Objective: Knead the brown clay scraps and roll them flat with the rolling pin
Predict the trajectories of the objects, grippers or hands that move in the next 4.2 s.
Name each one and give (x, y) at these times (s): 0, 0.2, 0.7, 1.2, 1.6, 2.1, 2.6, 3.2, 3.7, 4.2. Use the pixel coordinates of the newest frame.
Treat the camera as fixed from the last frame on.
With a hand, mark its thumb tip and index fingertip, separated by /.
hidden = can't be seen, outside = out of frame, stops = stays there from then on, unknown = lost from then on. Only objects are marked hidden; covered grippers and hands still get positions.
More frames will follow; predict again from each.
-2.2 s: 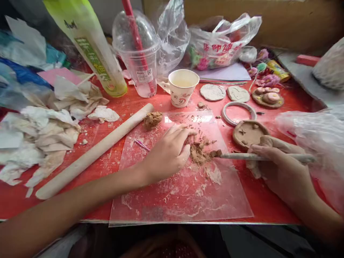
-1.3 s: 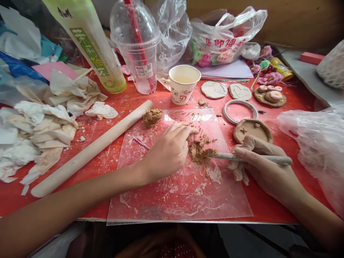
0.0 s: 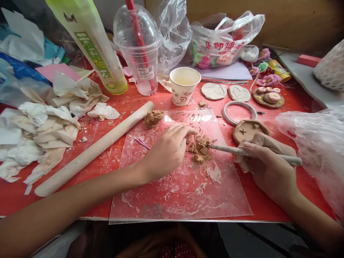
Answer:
grey clay sculpting knife: (254, 153) (248, 157) (241, 154) (255, 159) (267, 185) (252, 188) (264, 180) (259, 183) (257, 171) hidden
pile of brown clay scraps: (200, 150) (200, 150) (200, 150) (200, 150) (200, 150) (200, 150) (200, 150) (200, 150) (198, 157) hidden
left hand: (185, 139)/(199, 136) (186, 140)/(199, 137) (186, 138)/(198, 136) (185, 139)/(198, 137) (186, 140)/(198, 137) (188, 140)/(199, 139) (186, 140)/(197, 139) (185, 140)/(197, 137) (193, 148)/(197, 137) (217, 169)/(206, 146)
right hand: (242, 145)/(257, 159) (237, 149)/(249, 161) (231, 147)/(237, 155) (249, 150)/(261, 161) (257, 178)/(266, 191) (237, 180)/(245, 191) (259, 172)/(264, 182) (240, 175)/(243, 177) (247, 168)/(252, 171) unknown

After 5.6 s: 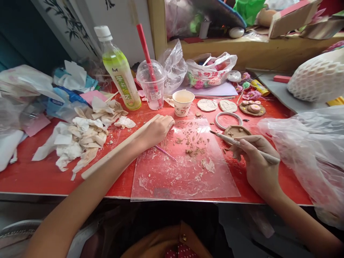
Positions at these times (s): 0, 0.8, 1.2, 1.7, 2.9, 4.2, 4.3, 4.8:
grey clay sculpting knife: (243, 146) (244, 149) (244, 149) (245, 150) (246, 152) (246, 153) (247, 153) (236, 149)
lump of brown clay: hidden hidden (174, 129) (174, 117) hidden hidden hidden (170, 127)
left hand: (172, 124)/(173, 128) (175, 119)/(174, 127) (179, 126)/(177, 134) (177, 108)/(177, 117) (176, 142)/(174, 137) (195, 156)/(194, 154) (194, 154)/(192, 154) (181, 123)/(178, 122)
right hand: (240, 141)/(239, 144) (237, 144)/(235, 148) (238, 144)/(236, 148) (238, 144)/(236, 148) (235, 149)/(233, 150) (235, 150)/(234, 151) (235, 150)/(234, 151) (224, 152)/(221, 146)

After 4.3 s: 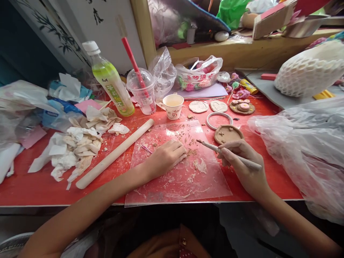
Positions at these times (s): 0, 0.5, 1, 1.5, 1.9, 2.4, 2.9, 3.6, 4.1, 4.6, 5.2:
grey clay sculpting knife: (228, 154) (219, 150) (192, 142) stops
lump of brown clay: hidden (160, 132) (157, 136) (158, 138) (158, 139) (157, 140) (158, 139) (152, 140) (148, 139) (153, 140) (149, 146)
left hand: (186, 157)/(185, 156) (170, 127)/(167, 127) (163, 129)/(163, 128) (164, 131)/(164, 130) (164, 133)/(164, 132) (163, 134)/(165, 133) (166, 134)/(166, 133) (154, 125)/(156, 129) (150, 121)/(148, 132) (153, 125)/(158, 127) (152, 125)/(145, 142)
right hand: (223, 151)/(222, 151) (213, 153)/(210, 147) (191, 161)/(185, 144) (189, 154)/(184, 149) (175, 154)/(188, 157) (182, 147)/(191, 151) (187, 144)/(192, 149) (178, 109)/(184, 129) (162, 127)/(152, 133) (157, 137)/(151, 137) (150, 152)/(150, 139)

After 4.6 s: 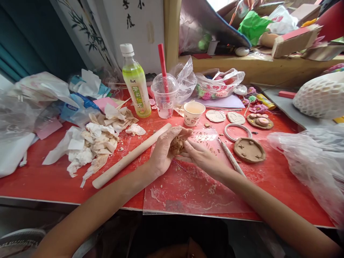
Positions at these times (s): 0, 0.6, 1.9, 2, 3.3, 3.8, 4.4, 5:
lump of brown clay: (178, 145) (173, 151) (175, 148) (169, 145) (172, 150) (168, 148) (183, 143) (195, 146)
left hand: (181, 130)/(185, 133) (180, 130)/(172, 147) (178, 129)/(180, 135) (175, 127)/(176, 132) (176, 131)/(180, 135) (178, 126)/(172, 140) (182, 132)/(187, 125) (195, 145)/(203, 132)
right hand: (183, 143)/(174, 142) (173, 158)/(172, 144) (188, 148)/(177, 132) (191, 141)/(184, 127) (181, 150)/(172, 142) (213, 120)/(199, 124) (199, 127)/(182, 130) (199, 127)/(189, 132)

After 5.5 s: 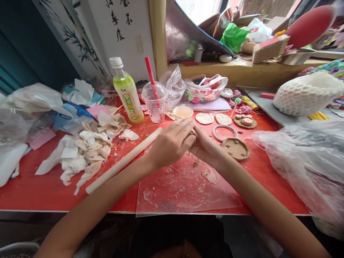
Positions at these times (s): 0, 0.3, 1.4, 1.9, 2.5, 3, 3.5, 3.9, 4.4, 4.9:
lump of brown clay: hidden hidden (171, 132) (168, 132) (164, 122) (188, 99) (184, 113) hidden hidden hidden
left hand: (193, 137)/(202, 125) (207, 139)/(206, 142) (169, 120)/(169, 126) (166, 122)/(168, 127) (158, 111)/(163, 115) (192, 107)/(193, 99) (185, 114)/(186, 113) (185, 114)/(188, 116) (182, 114)/(189, 117) (183, 115)/(187, 119)
right hand: (194, 122)/(188, 129) (219, 115)/(195, 133) (192, 137)/(188, 129) (177, 121)/(180, 109) (180, 124)/(183, 113) (180, 125)/(183, 112) unknown

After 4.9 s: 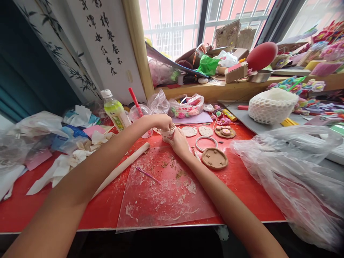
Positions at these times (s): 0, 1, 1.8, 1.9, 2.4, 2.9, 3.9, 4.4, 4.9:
lump of brown clay: hidden (170, 127) (162, 132) (164, 147) (163, 161) (164, 162) (170, 167) (168, 163) (168, 164)
left hand: (166, 131)/(170, 133) (166, 130)/(165, 129) (162, 134)/(162, 133) (165, 149)/(165, 150) (159, 162)/(166, 155) (150, 170)/(163, 161) (158, 166)/(167, 160) (154, 170)/(170, 161) (153, 164)/(168, 161)
right hand: (166, 139)/(167, 128) (166, 139)/(168, 132) (167, 146)/(173, 131) (171, 146)/(176, 131) (171, 149)/(168, 141) (164, 169)/(160, 150) (165, 166)/(163, 146) (165, 171)/(166, 148) (169, 164)/(168, 144)

